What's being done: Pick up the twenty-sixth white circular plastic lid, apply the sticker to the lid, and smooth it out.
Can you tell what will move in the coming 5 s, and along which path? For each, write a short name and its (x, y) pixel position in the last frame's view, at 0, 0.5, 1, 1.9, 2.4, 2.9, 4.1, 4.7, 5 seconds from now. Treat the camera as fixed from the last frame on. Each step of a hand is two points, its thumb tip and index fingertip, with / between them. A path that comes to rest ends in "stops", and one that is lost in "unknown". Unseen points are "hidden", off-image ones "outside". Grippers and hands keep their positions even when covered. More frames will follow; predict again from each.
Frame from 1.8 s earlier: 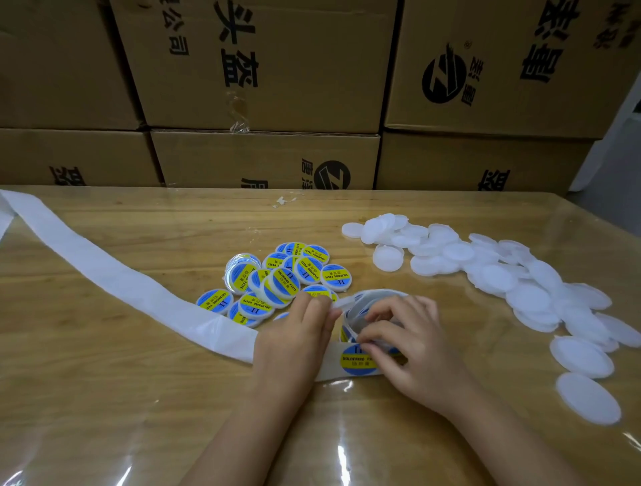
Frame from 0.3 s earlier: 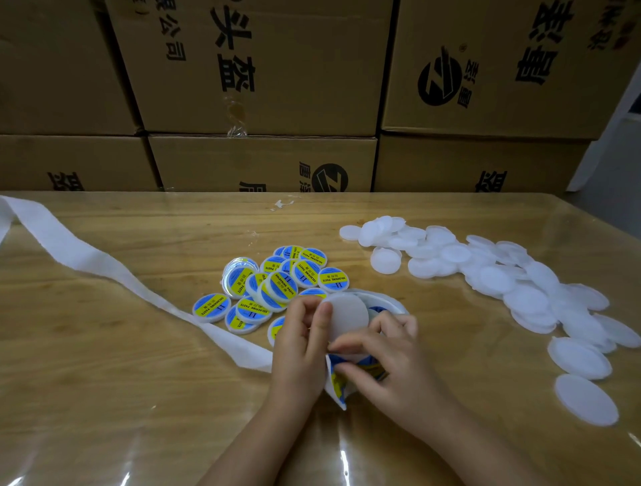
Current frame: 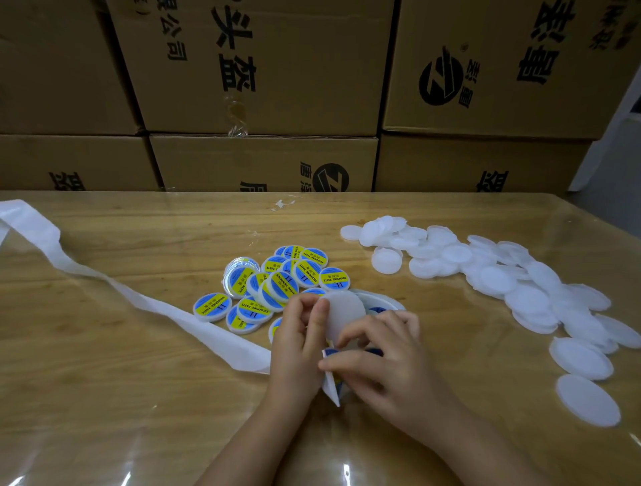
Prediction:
white round plastic lid: (342, 314) (333, 311) (349, 299) (365, 307) (363, 309) (353, 298) (351, 305) (368, 320) (359, 324)
sticker roll with trailing white backing strip: (375, 323) (371, 341) stops
round blue and yellow sticker: (334, 369) (378, 332) (370, 304) (368, 308) (365, 309) (353, 298) (351, 305) (368, 320) (359, 324)
left hand: (322, 302)/(326, 309) (317, 300)/(323, 310) (337, 311)/(340, 302) (354, 321)/(357, 309) (352, 318)/(354, 310) (333, 310)/(341, 315) (327, 299)/(352, 303) (362, 321)/(363, 317) (351, 316)/(359, 324)
right hand: (340, 355)/(318, 356) (380, 317)/(371, 316) (388, 306)/(386, 305) (381, 311)/(384, 310) (376, 309)/(393, 287) (395, 308)/(372, 297) (389, 316)/(365, 305) (368, 321)/(367, 283) (363, 326)/(358, 290)

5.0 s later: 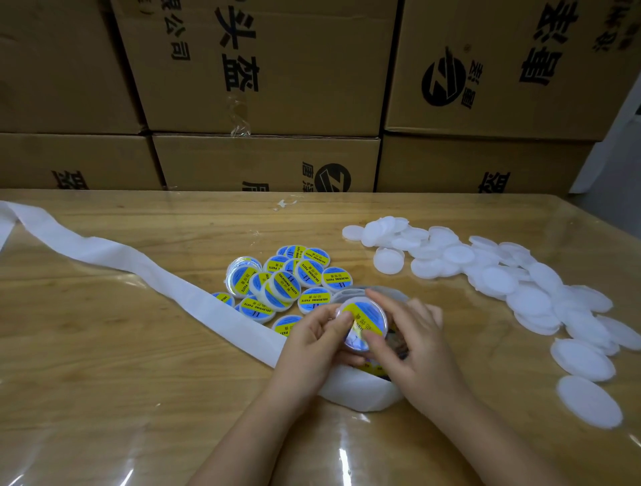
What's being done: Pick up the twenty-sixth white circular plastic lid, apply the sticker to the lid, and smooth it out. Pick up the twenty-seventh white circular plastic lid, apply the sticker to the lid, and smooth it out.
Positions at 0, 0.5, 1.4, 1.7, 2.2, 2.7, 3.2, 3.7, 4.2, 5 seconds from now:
white round plastic lid: (362, 324) (351, 335) (363, 322) (371, 334) (301, 295) (296, 309) (307, 309) stops
white round plastic lid: hidden hidden hidden hidden hidden hidden (463, 302) (458, 288) (386, 347) (354, 329)
sticker roll with trailing white backing strip: (376, 345) (376, 345) (376, 345) (376, 345) (376, 345) (376, 345) (373, 343) (383, 343) (381, 332) (408, 327)
round blue and yellow sticker: (362, 324) (351, 335) (363, 322) (371, 334) (301, 295) (296, 309) (308, 309) stops
round blue and yellow sticker: hidden hidden hidden hidden hidden hidden hidden (403, 364) (391, 365) (371, 368)
left hand: (354, 316)/(361, 323) (342, 304)/(351, 327) (355, 319)/(367, 308) (365, 324)/(377, 316) (296, 299)/(300, 284) (291, 321)/(289, 322) (336, 320)/(338, 327) (372, 372)/(375, 361) (385, 353)/(363, 333) (342, 325)/(320, 342)
right hand: (366, 326)/(361, 290) (365, 327)/(354, 306) (379, 316)/(374, 304) (376, 321)/(391, 328) (425, 294)/(411, 290) (469, 305)/(480, 279) (463, 299)/(472, 293) (466, 301)/(464, 301) (417, 339)/(404, 346) (393, 356)/(384, 335)

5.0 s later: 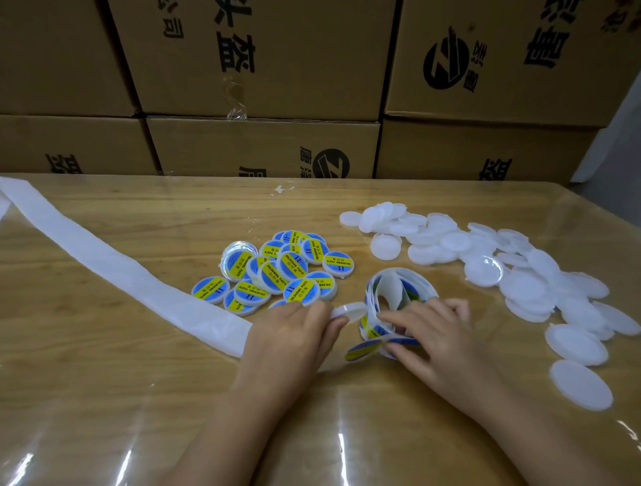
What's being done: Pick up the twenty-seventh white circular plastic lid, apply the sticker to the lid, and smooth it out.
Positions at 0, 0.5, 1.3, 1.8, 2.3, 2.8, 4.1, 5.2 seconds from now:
white round plastic lid: (348, 312) (349, 303) (362, 310) (354, 300) (373, 305) (380, 311) (387, 314) (371, 320)
sticker roll with trailing white backing strip: (401, 309) (398, 311) (407, 313) (392, 319) (397, 330) stops
round blue and yellow sticker: (365, 350) (357, 368) (356, 385) (382, 321) (390, 313) (386, 315) (389, 316) (371, 320)
round blue and yellow sticker: (403, 342) (399, 357) (408, 362) (413, 364) (417, 378) (417, 378) hidden hidden
left hand: (336, 308)/(314, 325) (354, 303)/(336, 324) (348, 306)/(347, 331) (344, 307)/(348, 326) (367, 325)/(377, 337) (372, 328)/(380, 337) (364, 323)/(384, 337) (346, 303)/(365, 320)
right hand: (387, 339)/(379, 318) (369, 349)/(363, 347) (356, 357)/(332, 355) (404, 319)/(398, 312) (405, 310)/(408, 304) (402, 312)/(404, 313) (418, 305)/(396, 284) (424, 308)/(393, 292)

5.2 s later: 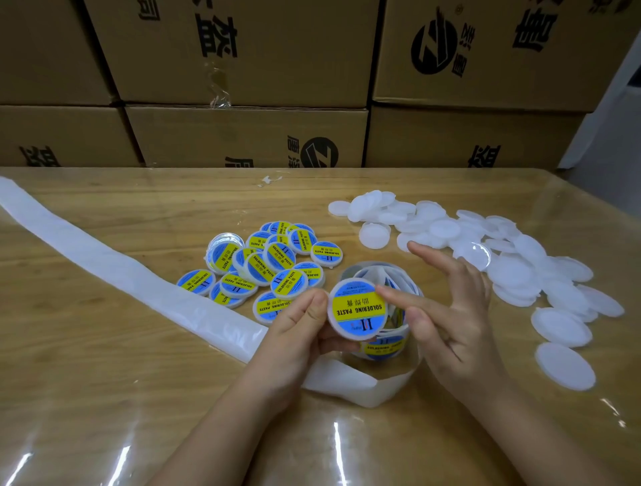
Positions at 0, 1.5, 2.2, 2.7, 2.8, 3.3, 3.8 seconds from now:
white round plastic lid: (358, 309) (345, 297) (360, 320) (333, 292) (333, 290) (367, 309) (358, 310)
round blue and yellow sticker: (358, 309) (345, 297) (360, 320) (333, 292) (333, 290) (367, 309) (358, 310)
left hand: (331, 293)/(351, 310) (316, 283)/(344, 292) (337, 297)/(361, 307) (301, 274)/(338, 271) (302, 276)/(337, 274) (350, 303)/(358, 307) (342, 298)/(351, 308)
right hand: (410, 296)/(379, 280) (355, 323)/(326, 306) (377, 305)/(348, 285) (384, 306)/(358, 290) (373, 317)/(344, 304) (364, 306)/(367, 272) (358, 318)/(360, 283)

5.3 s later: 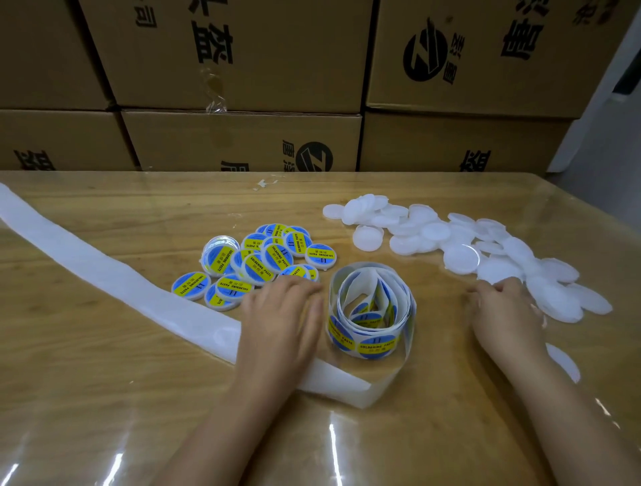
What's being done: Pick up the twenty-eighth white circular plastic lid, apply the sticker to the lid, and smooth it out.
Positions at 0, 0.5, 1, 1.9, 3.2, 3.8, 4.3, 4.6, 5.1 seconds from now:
white round plastic lid: hidden (396, 302) (381, 337) (330, 288) (354, 299) (339, 295) (342, 302) (354, 302) (361, 305)
sticker roll with trailing white backing strip: (371, 313) (371, 313) (371, 313) (396, 298) (405, 310) stops
round blue and yellow sticker: hidden hidden hidden (354, 328) (341, 368) (366, 328) (372, 300) (366, 304) (366, 307)
left hand: (316, 294)/(320, 289) (378, 333)/(368, 278) (373, 332)/(373, 319) (318, 301)/(310, 300) (346, 310)/(342, 307) (331, 301)/(322, 305) (328, 299)/(340, 299) (341, 305)/(355, 298) (350, 313)/(362, 301)
right hand: (485, 303)/(475, 292) (408, 318)/(407, 289) (404, 337)/(393, 311) (399, 316)/(392, 299) (345, 353)/(335, 340) (365, 322)/(354, 325) (389, 295)/(389, 289) (384, 298)/(383, 293) (383, 300)/(382, 297)

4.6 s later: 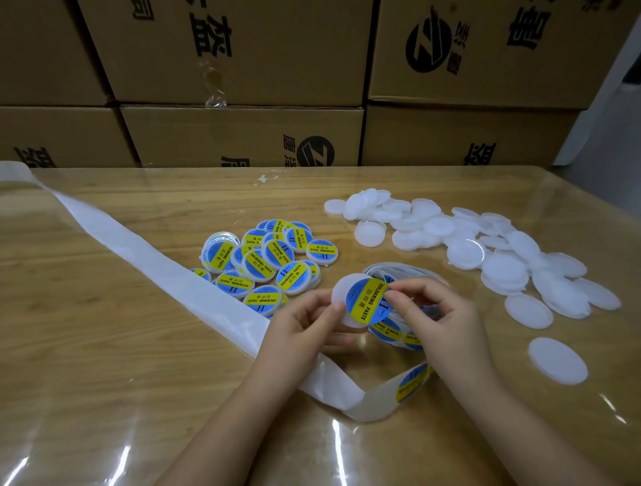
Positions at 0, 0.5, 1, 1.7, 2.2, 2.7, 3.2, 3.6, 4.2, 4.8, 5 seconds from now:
white round plastic lid: (356, 299) (362, 302) (363, 304) (356, 301) (334, 284) (350, 299) (340, 297) (341, 294) (361, 308) (336, 291) (354, 300)
round blue and yellow sticker: (368, 301) (368, 303) (367, 305) (357, 301) (334, 284) (350, 297) (340, 297) (341, 294) (361, 308) (336, 291) (354, 300)
left hand: (342, 302)/(356, 295) (351, 309)/(363, 298) (355, 312)/(365, 300) (334, 292)/(352, 307) (307, 278)/(338, 280) (327, 290)/(341, 311) (311, 282)/(345, 285) (309, 277)/(346, 277) (333, 292)/(358, 299) (307, 276)/(342, 278) (322, 279)/(361, 299)
right hand: (386, 294)/(385, 289) (385, 296)/(384, 294) (379, 299)/(380, 299) (363, 315)/(349, 285) (373, 313)/(351, 290) (346, 339)/(329, 306) (374, 305)/(361, 279) (368, 308)/(355, 277) (363, 306)/(353, 275) (369, 311)/(349, 288) (388, 291)/(366, 278)

